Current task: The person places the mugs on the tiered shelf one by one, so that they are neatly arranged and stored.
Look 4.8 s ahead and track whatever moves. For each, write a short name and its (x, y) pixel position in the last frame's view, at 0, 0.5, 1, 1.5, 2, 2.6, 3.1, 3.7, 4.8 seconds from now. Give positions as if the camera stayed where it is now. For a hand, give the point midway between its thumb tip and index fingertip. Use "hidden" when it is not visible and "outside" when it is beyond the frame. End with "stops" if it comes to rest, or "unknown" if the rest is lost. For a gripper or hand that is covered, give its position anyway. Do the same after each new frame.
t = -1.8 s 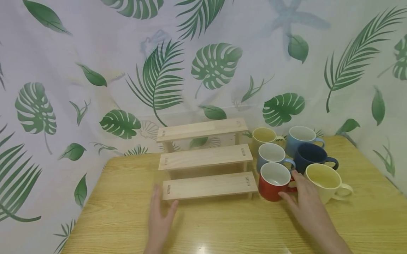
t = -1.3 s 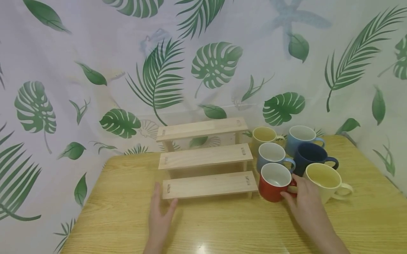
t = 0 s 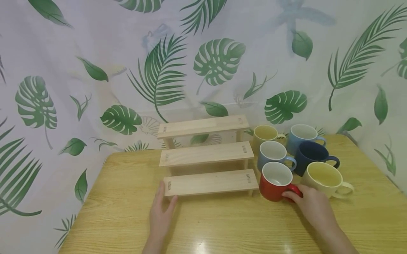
red mug: (276, 181) (276, 184) (277, 183) (275, 173) (254, 162) (222, 144) (201, 132) (187, 120) (183, 115)
right hand: (286, 188) (287, 187) (290, 185) (288, 176) (269, 164) (240, 143) (220, 131) (205, 119) (202, 114)

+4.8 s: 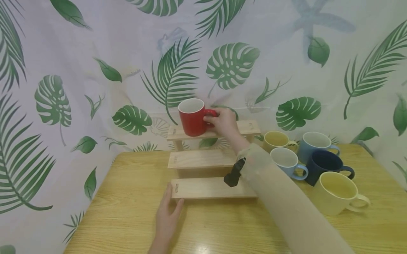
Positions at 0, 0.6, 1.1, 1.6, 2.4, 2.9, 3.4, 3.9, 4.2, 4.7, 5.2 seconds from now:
right hand: (212, 117) (212, 117) (219, 121) (243, 129) (281, 154) (288, 156) (292, 161) (308, 168) (324, 173) (348, 185) (343, 194)

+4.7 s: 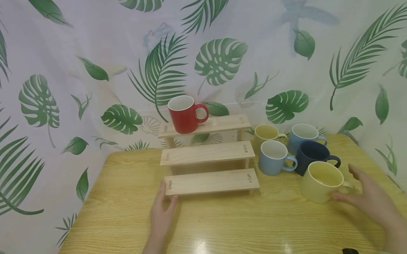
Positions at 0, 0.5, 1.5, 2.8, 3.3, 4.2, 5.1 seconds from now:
large pale yellow mug: (322, 182) (322, 182) (319, 186) (286, 181) (268, 147) (230, 113) (224, 110)
right hand: (335, 174) (330, 183) (324, 189) (298, 181) (282, 152) (245, 117) (240, 113)

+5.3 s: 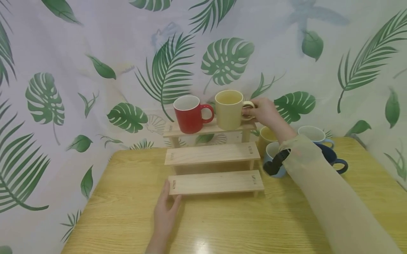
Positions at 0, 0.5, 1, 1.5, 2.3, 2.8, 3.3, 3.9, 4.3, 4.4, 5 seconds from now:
light blue mug: (272, 155) (272, 155) (272, 155) (272, 155) (280, 163) (280, 164) (281, 164) (283, 166) (287, 162) (286, 161) (283, 156)
right hand: (245, 112) (248, 113) (269, 134) (283, 150) (286, 159) (288, 169) (291, 171) (292, 172) (294, 167) (294, 166) (288, 156)

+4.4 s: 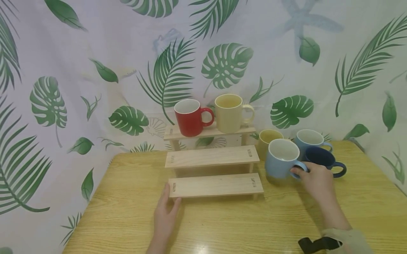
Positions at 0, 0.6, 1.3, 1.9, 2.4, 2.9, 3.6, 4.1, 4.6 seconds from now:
light blue mug: (282, 158) (275, 148) (235, 149) (198, 149) (192, 149) stops
right hand: (293, 169) (287, 158) (251, 154) (218, 152) (213, 151) (213, 150) (213, 149) (212, 149) (229, 149)

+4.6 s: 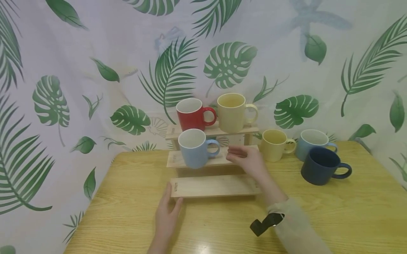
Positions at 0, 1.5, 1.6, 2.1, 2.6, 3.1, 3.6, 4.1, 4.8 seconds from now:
small yellow mug: (273, 145) (273, 145) (273, 145) (271, 146) (268, 148) (268, 149) (270, 153) (276, 142) (268, 143)
right hand: (232, 149) (275, 138) (275, 139) (275, 141) (277, 153) (278, 156) (280, 156) (285, 147) (281, 146)

